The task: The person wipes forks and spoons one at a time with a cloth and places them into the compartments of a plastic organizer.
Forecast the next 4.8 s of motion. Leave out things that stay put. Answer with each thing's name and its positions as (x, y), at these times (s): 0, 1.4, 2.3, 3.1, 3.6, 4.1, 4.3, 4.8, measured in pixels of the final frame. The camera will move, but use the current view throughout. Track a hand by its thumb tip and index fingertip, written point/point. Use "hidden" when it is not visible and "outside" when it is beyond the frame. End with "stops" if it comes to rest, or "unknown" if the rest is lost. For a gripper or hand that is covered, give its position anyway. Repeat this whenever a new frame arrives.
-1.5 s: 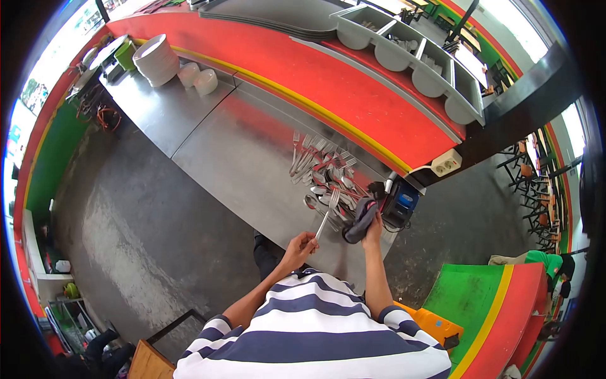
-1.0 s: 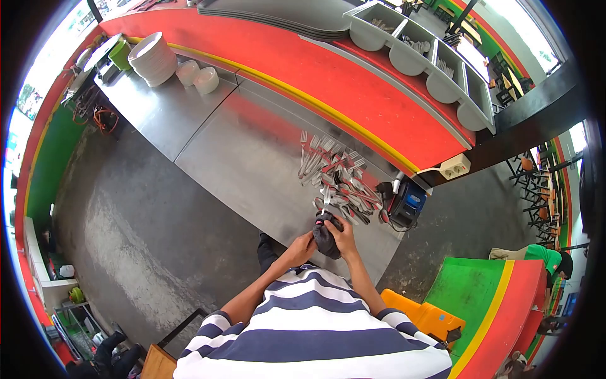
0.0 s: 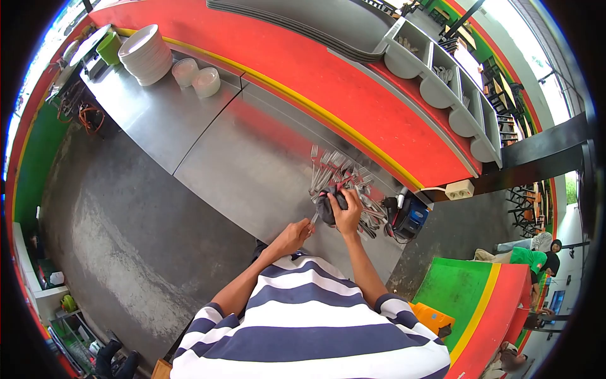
gray and pink cloth: (330, 205) (319, 205) (337, 242) stops
metal fork: (314, 219) (300, 208) (342, 230) (427, 211) (499, 144) (485, 106) (484, 106) (480, 116)
left hand: (310, 227)/(310, 232) (296, 211)/(295, 217) (333, 243)/(333, 248) (407, 239)/(407, 233) (482, 162)/(479, 158) (472, 114)/(469, 111) (471, 116)/(468, 110) (480, 119)/(475, 114)
right hand: (331, 195)/(341, 190) (317, 195)/(326, 189) (351, 239)/(355, 233) (416, 228)/(412, 222) (495, 160)/(496, 153) (485, 120)/(483, 120) stops

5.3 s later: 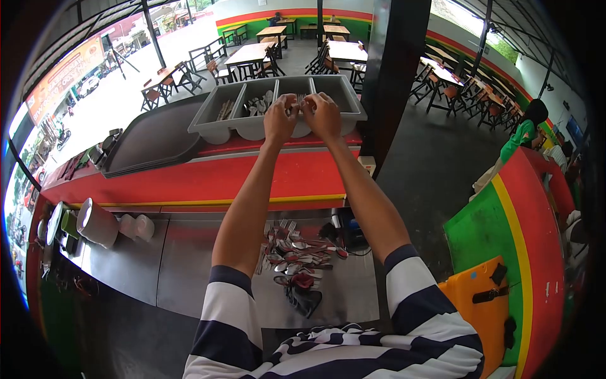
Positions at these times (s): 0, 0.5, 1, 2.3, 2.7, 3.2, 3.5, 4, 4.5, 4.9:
gray and pink cloth: (303, 296) (303, 296) (303, 296) (248, 282) (266, 260) (281, 280) (287, 283) (319, 251) (315, 296) (309, 292)
metal fork: hidden hidden hidden hidden (252, 284) (265, 279) (290, 262) (305, 287) (319, 309) (312, 308)
left hand: (299, 105)/(294, 98) (279, 258)/(279, 253) (250, 268)/(246, 267) (238, 288)/(240, 287) (248, 298)/(249, 297) (263, 291)/(264, 288) (277, 296)/(280, 290) (303, 305)/(303, 300) (316, 307)/(321, 307) (303, 306)/(308, 308)
right hand: (306, 102)/(308, 100) (282, 250)/(283, 245) (283, 279)/(289, 270) (240, 281)/(245, 271) (265, 259)/(270, 251) (275, 281)/(282, 270) (285, 285)/(290, 272) (317, 252)/(325, 244) (317, 294)/(314, 294) (312, 286)/(309, 286)

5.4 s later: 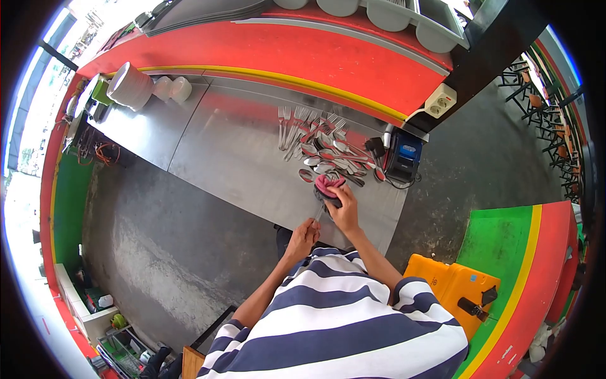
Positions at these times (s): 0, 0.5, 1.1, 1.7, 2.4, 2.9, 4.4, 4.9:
gray and pink cloth: (329, 189) (346, 173) (311, 201) (341, 176) (323, 205) stops
metal fork: (319, 214) (321, 209) (322, 209) (322, 209) (332, 181) (345, 128) outside hidden
left hand: (315, 223)/(317, 229) (313, 223)/(316, 231) (308, 210)/(311, 218) (313, 226)/(315, 235) (319, 206)/(323, 215) (337, 156)/(337, 154) outside/(398, 1) outside
right hand: (326, 201)/(329, 189) (357, 161)/(361, 157) (314, 209)/(318, 196) (352, 168)/(359, 161) (332, 190)/(322, 185) (340, 138)/(337, 138) outside outside

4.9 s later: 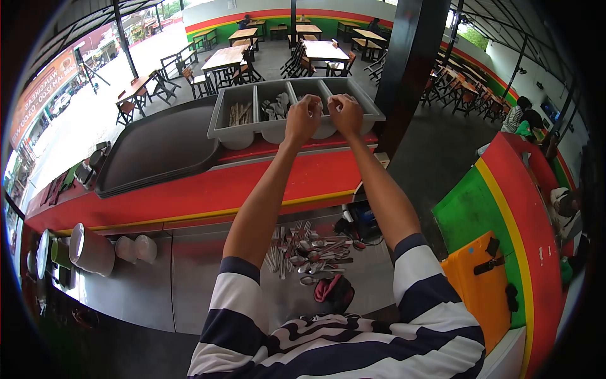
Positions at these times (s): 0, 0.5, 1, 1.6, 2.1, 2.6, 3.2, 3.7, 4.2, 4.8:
gray and pink cloth: (333, 293) (330, 292) (329, 292) (309, 294) (311, 286) (356, 258) (352, 295) (359, 264) (371, 276) (351, 287)
metal fork: (262, 253) (262, 253) (260, 251) (262, 270) (296, 280) (340, 289) (345, 290) (349, 291) (343, 288) (347, 299)
left hand: (318, 105)/(319, 100) (279, 281)/(278, 280) (267, 261)/(260, 261) (267, 282)/(265, 281) (308, 293)/(308, 292) (336, 298)/(339, 301) (345, 297)/(345, 290) (345, 302)/(346, 303) (342, 299)/(348, 306) (346, 304)/(353, 311)
right hand: (331, 100)/(332, 99) (318, 279)/(321, 276) (318, 302)/(326, 288) (305, 297)/(308, 284) (310, 287)/(312, 277) (356, 254)/(360, 246) (353, 299)/(350, 285) (357, 264)/(358, 254) (366, 276)/(367, 267) (349, 288)/(345, 277)

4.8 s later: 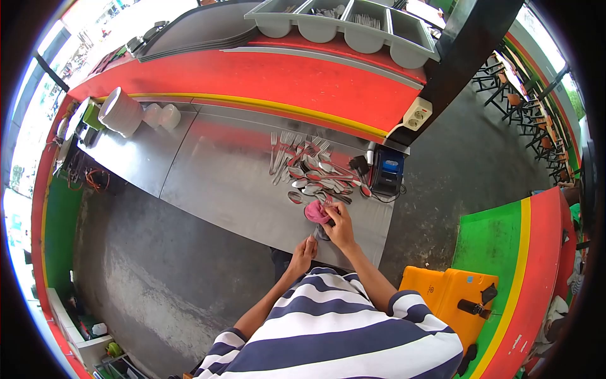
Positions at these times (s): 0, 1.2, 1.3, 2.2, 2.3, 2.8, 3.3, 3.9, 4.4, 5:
gray and pink cloth: (319, 217) (310, 224) (313, 220) (340, 207) (346, 210) (320, 216) stops
metal fork: (315, 233) (323, 205) (325, 203) (313, 234) (308, 223) (311, 215) (323, 201) (336, 165) (363, 76) (375, 8)
left hand: (311, 237)/(314, 249) (311, 231)/(316, 231) (310, 233)/(313, 237) (307, 243)/(311, 251) (303, 240)/(308, 247) (311, 223)/(317, 232) (317, 219)/(321, 227) (332, 189)/(330, 192) (356, 97)/(352, 104) (378, 13)/(368, 14)
right hand: (323, 221)/(324, 206) (316, 233)/(314, 219) (319, 228)/(318, 215) (347, 201)/(354, 196) (352, 201)/(357, 198) (329, 214)/(329, 206) (324, 210)/(319, 205) (336, 180)/(335, 178) (362, 87)/(360, 87) (376, 4)/(378, 4)

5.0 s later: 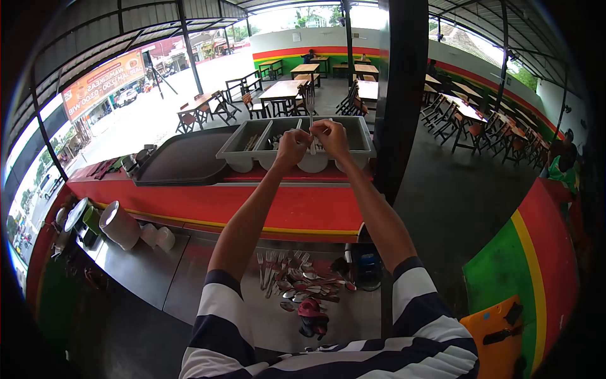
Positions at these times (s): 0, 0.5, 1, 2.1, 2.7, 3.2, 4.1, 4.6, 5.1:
metal fork: (261, 270) (261, 270) (261, 270) (261, 270) (261, 270) (254, 283) (269, 312) (285, 314) (289, 328)
left hand: (314, 137)/(308, 139) (316, 138)/(309, 141) (314, 140)/(311, 138) (272, 314)/(272, 316) (260, 283)/(255, 283) (253, 298)/(250, 297) (270, 325)/(272, 327) (291, 326)/(294, 330) (297, 338)/(300, 341)
right hand: (310, 129)/(313, 127) (317, 134)/(320, 134) (319, 138)/(321, 135) (272, 309)/(272, 307) (263, 301)/(263, 299) (256, 298)/(258, 297) (269, 319)/(270, 321) (306, 320)/(307, 306) (314, 329)/(315, 319)

